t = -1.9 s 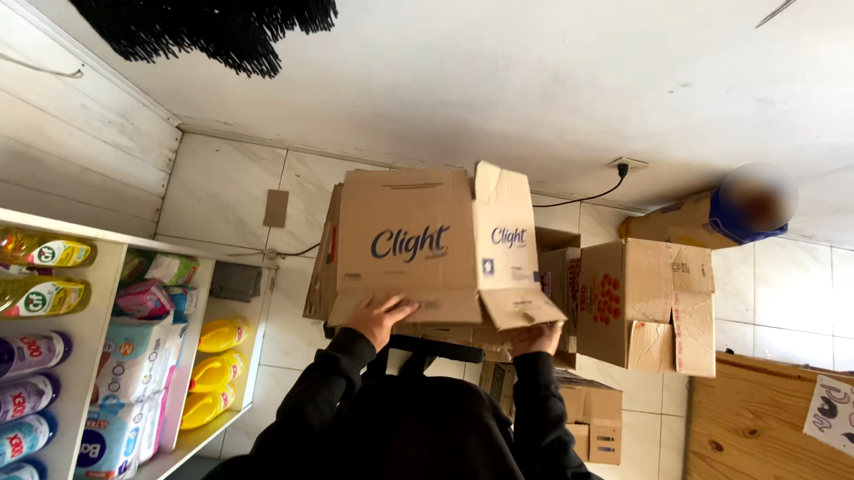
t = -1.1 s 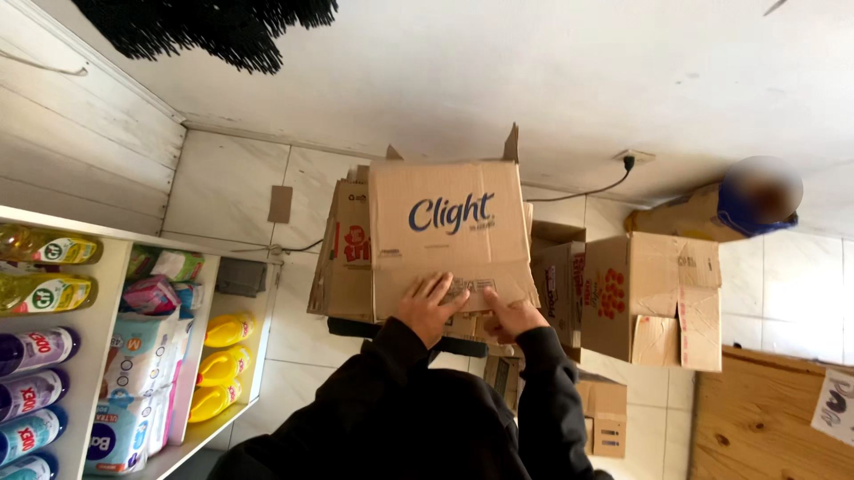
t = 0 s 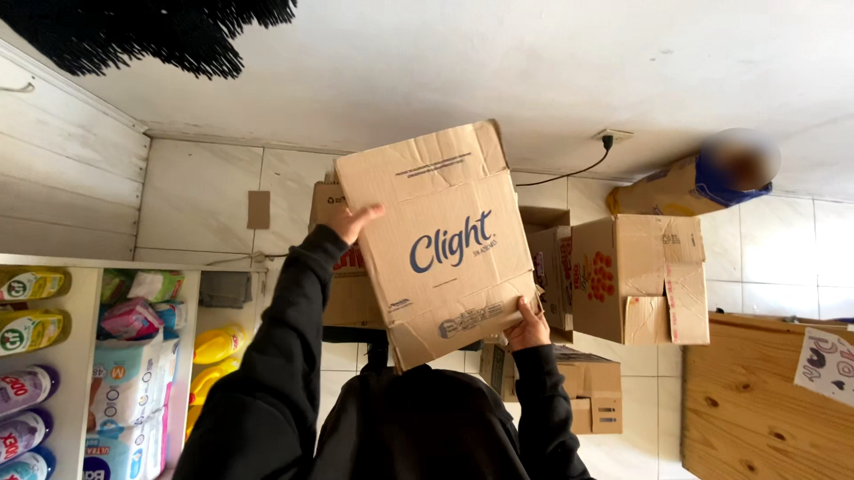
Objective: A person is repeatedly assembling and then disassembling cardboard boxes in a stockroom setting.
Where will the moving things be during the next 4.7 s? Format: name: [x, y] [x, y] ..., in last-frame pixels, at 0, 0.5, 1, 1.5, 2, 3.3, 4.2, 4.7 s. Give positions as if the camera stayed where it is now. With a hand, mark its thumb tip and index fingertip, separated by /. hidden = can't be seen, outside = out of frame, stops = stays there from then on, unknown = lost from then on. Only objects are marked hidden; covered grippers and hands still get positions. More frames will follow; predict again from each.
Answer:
Clight cardboard box: [438, 243] [440, 248] [440, 252] [428, 255] [419, 257] [421, 258] [410, 255] [409, 258]
left hand: [391, 201]/[382, 209] [375, 235]/[354, 191] [414, 237]/[379, 212] [387, 291]/[338, 278] [345, 271]/[320, 258] [350, 272]/[320, 248] [379, 300]/[386, 249] [370, 308]/[386, 249]
right hand: [522, 295]/[522, 291] [532, 285]/[547, 280] [516, 288]/[558, 268] [477, 300]/[505, 285] [475, 296]/[526, 299] [496, 324]/[537, 304] [439, 304]/[458, 259] [435, 305]/[456, 260]

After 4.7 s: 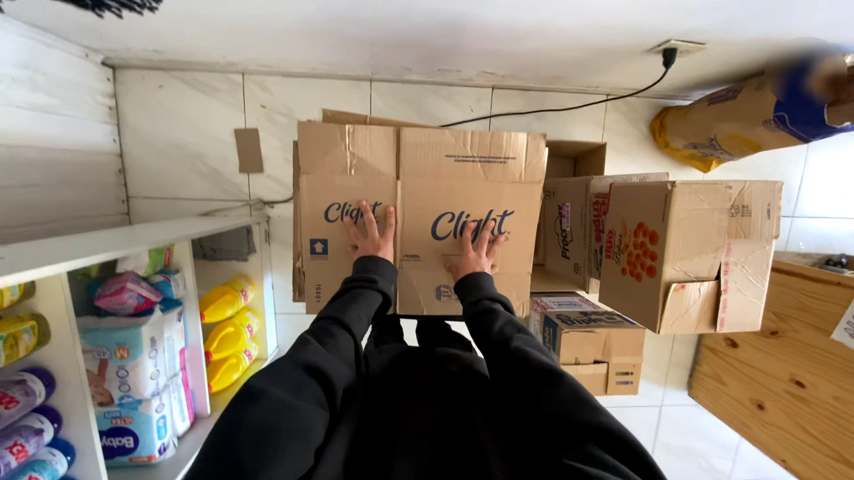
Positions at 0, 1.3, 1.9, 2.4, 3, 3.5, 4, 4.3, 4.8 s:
Clight cardboard box: [416, 216] [421, 191] stops
small cardboard box with blue Triple logo: [598, 352] [598, 352] [598, 352] [598, 352] [596, 352] [590, 359] [620, 445] [661, 451] [581, 313]
left hand: [377, 271]/[390, 206] [539, 305]/[525, 280] [607, 313]/[593, 312] [589, 358]/[595, 338] [595, 341]/[582, 298] [590, 327]/[574, 299] [621, 416]/[618, 385] [641, 423]/[672, 359] [538, 313]/[538, 247]
right hand: [447, 268]/[470, 219] [573, 289]/[525, 256] [591, 332]/[585, 318] [576, 373]/[565, 372] [593, 370]/[575, 383] [601, 379]/[579, 390] [603, 466]/[585, 476] [659, 456]/[663, 475] [545, 324]/[661, 317]

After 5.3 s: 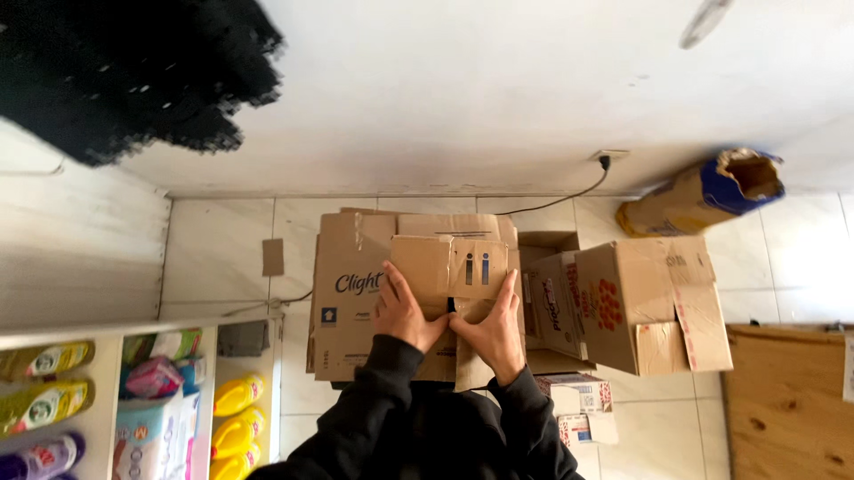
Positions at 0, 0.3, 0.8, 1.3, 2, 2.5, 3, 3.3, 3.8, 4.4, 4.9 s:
small cardboard box with blue Triple logo: [451, 301] [448, 300] [456, 305] [434, 300] [437, 269] [435, 278] [461, 285] [496, 261] [449, 266] [418, 290] [419, 292]
left hand: [451, 322]/[387, 263] [443, 317]/[381, 262] [398, 303]/[391, 261] [310, 254]/[365, 239] [439, 321]/[395, 252] [430, 338]/[405, 260] [392, 331]/[399, 264] [402, 353]/[432, 326] [405, 343]/[415, 333] [386, 350]/[395, 330] [405, 331]/[409, 303]
right hand: [453, 319]/[520, 270] [454, 313]/[523, 263] [533, 308]/[521, 283] [572, 304]/[512, 269] [440, 287]/[527, 250] [446, 280]/[514, 246] [517, 281]/[561, 248] [540, 278]/[541, 245] [495, 301]/[479, 286] [483, 348]/[483, 355] [432, 340]/[442, 309]

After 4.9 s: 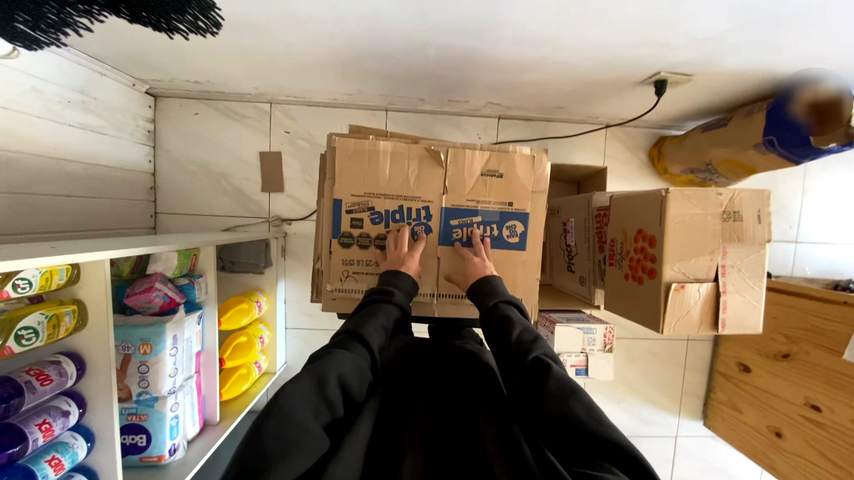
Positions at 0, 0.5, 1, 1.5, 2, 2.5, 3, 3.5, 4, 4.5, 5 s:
Trio cardboard box with orange cookie print: [687, 260] [687, 260] [687, 260] [687, 260] [694, 265] [722, 300] [740, 290] [576, 222] [460, 220] [461, 206] [461, 210]
left hand: [415, 266]/[422, 237] [494, 270]/[487, 236] [556, 288]/[533, 274] [668, 245]/[666, 204] [708, 248]/[686, 178] [719, 272]/[675, 216] [701, 248]/[640, 200] [523, 211]/[450, 201] [422, 216]/[359, 203] [449, 189]/[371, 178] [432, 200]/[375, 187]
right hand: [444, 278]/[456, 245] [496, 219]/[470, 209] [592, 273]/[537, 265] [656, 341]/[640, 330] [672, 305]/[662, 322] [718, 335]/[707, 348] [773, 333]/[784, 336] [630, 245]/[661, 218] [497, 241]/[544, 199] [471, 233]/[546, 187] [511, 231]/[558, 177]

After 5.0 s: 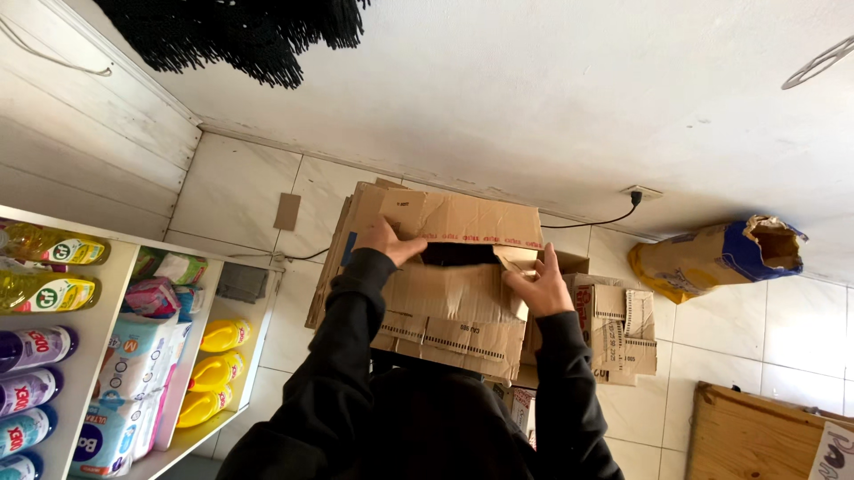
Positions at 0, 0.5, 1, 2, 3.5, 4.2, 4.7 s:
Trio cardboard box with orange cookie print: [454, 253] [474, 255] [494, 228] [490, 267] [508, 250] [434, 269] [435, 262]
left hand: [431, 240]/[382, 226] [364, 213]/[381, 229] [301, 185]/[379, 201] [463, 280]/[403, 200] [408, 320]/[424, 315] [363, 318]/[374, 320] [395, 292]/[392, 275]
right hand: [494, 275]/[539, 240] [600, 257]/[565, 251] [628, 286]/[631, 261] [486, 280]/[593, 260] [626, 317]/[622, 282] [519, 346]/[524, 356] [500, 323]/[533, 306]

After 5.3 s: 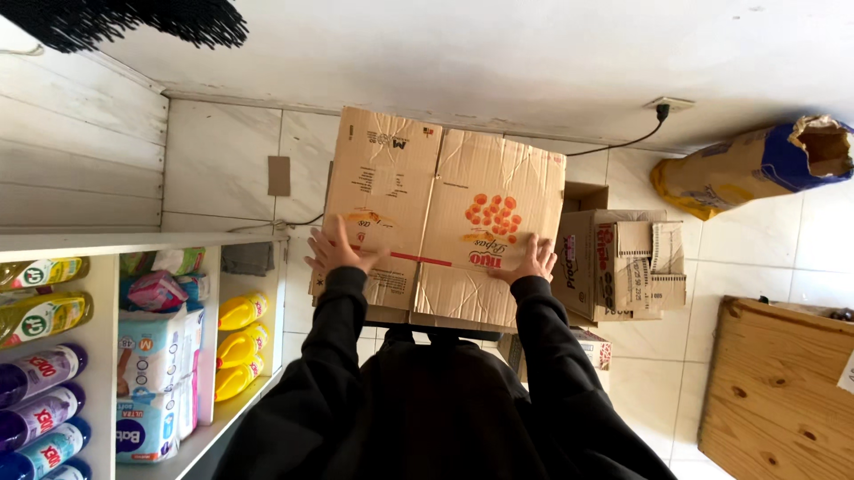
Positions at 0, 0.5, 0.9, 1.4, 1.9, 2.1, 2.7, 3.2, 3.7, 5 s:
small cardboard box with black dashed stripes: [640, 265] [640, 265] [640, 265] [640, 265] [640, 265] [640, 265] [640, 265] [640, 265] [640, 265] [654, 291]
left hand: [390, 250]/[337, 216] [397, 267]/[383, 226] [425, 277]/[419, 222] [430, 271]/[429, 213] [414, 276]/[435, 220] [423, 272]/[436, 225] [524, 304]/[542, 274] [607, 328]/[595, 319] [647, 287]/[637, 273] [651, 273]/[621, 237]
right hand: [485, 274]/[536, 232] [471, 283]/[492, 234] [456, 285]/[470, 230] [456, 281]/[470, 231] [456, 285]/[472, 232] [449, 279]/[464, 234] [541, 265]/[515, 241] [607, 319]/[587, 283] [634, 317]/[635, 290] [663, 316]/[652, 330]

